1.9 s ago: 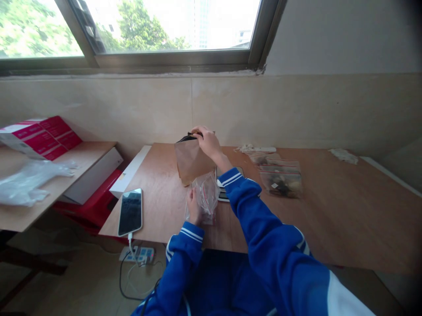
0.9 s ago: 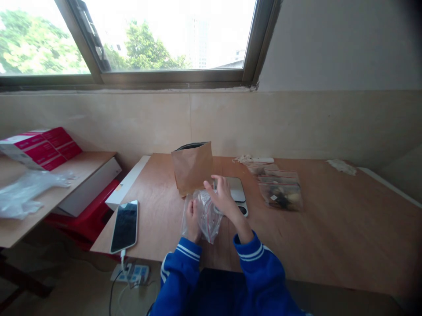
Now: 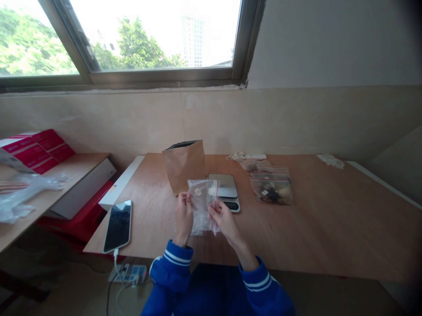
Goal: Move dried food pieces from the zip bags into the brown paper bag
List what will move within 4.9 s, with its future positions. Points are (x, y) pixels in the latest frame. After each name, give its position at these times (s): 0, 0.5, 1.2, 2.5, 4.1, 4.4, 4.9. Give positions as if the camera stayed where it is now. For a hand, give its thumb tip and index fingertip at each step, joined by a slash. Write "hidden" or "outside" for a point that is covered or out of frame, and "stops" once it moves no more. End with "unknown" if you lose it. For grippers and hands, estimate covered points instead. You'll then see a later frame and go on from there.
clear zip bag: (203, 205) (191, 213) (191, 212) (192, 224) stops
clear zip bag: (272, 186) (272, 187) (273, 186) (205, 216) (198, 199) (191, 197) (193, 200)
left hand: (189, 195)/(191, 197) (182, 206)/(177, 200) (200, 213)/(198, 200) unknown
right hand: (207, 207)/(209, 208) (259, 193)/(262, 184) (258, 191)/(267, 188) (217, 224)/(199, 230) (211, 194)/(210, 195) (198, 195)/(190, 192) (188, 196)/(189, 188)

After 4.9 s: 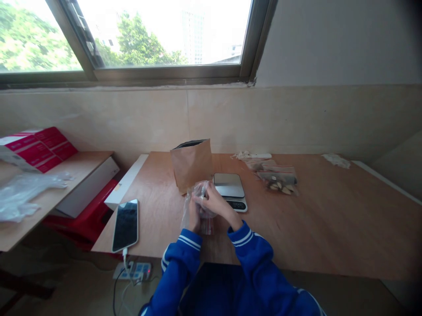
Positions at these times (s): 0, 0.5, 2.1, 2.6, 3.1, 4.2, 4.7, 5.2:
dried food pieces with a pale slice: (200, 199) (202, 199) (204, 154) hidden hidden hidden hidden hidden
right hand: (195, 196)/(196, 187) (197, 201)/(197, 202) (194, 153)/(190, 152) (184, 130)/(186, 136) (191, 140)/(190, 142) (197, 220)/(191, 207) (197, 224)/(194, 214) (195, 215)/(194, 206)

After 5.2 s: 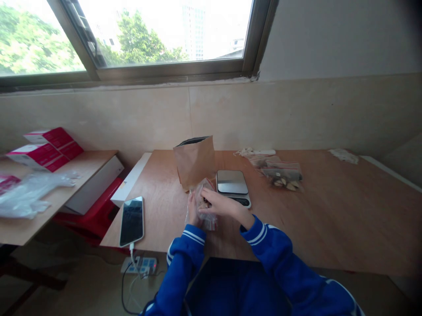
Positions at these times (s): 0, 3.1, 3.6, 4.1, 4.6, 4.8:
clear zip bag: (204, 201) (212, 212) (229, 216) (220, 205) (207, 208) (206, 206)
left hand: (197, 193)/(199, 190) (206, 190)/(207, 192) (214, 191)/(216, 193) (218, 210)/(212, 217) (201, 211)/(194, 217) (197, 209)/(190, 213)
right hand: (199, 212)/(198, 203) (210, 200)/(211, 192) (239, 193)/(233, 195) (227, 183)/(220, 187) (271, 183)/(269, 181) (271, 186)/(277, 177)

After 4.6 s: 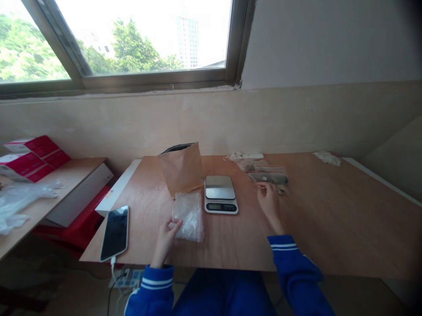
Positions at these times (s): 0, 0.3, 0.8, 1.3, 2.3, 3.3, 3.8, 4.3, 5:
clear zip bag: (189, 216) (189, 214) (189, 213) (191, 216) (177, 228) stops
clear zip bag: (271, 179) (271, 179) (271, 180) (258, 185) (197, 210) (196, 202) (209, 193) (188, 196) (190, 199)
left hand: (186, 219)/(180, 225) (182, 217)/(177, 220) (198, 218)/(195, 204) (197, 212)/(197, 203) (202, 202)/(203, 200) (211, 206)/(210, 216) (185, 197)/(193, 208) (180, 193)/(196, 188) (185, 195)/(193, 188)
right hand: (257, 187)/(255, 185) (259, 190)/(264, 180) (264, 193)/(266, 186) unknown

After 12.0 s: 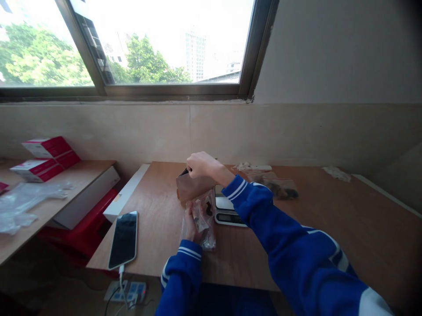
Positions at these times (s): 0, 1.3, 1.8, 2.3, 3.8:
brown paper bag: (195, 185) hidden hidden (192, 175) (192, 175)

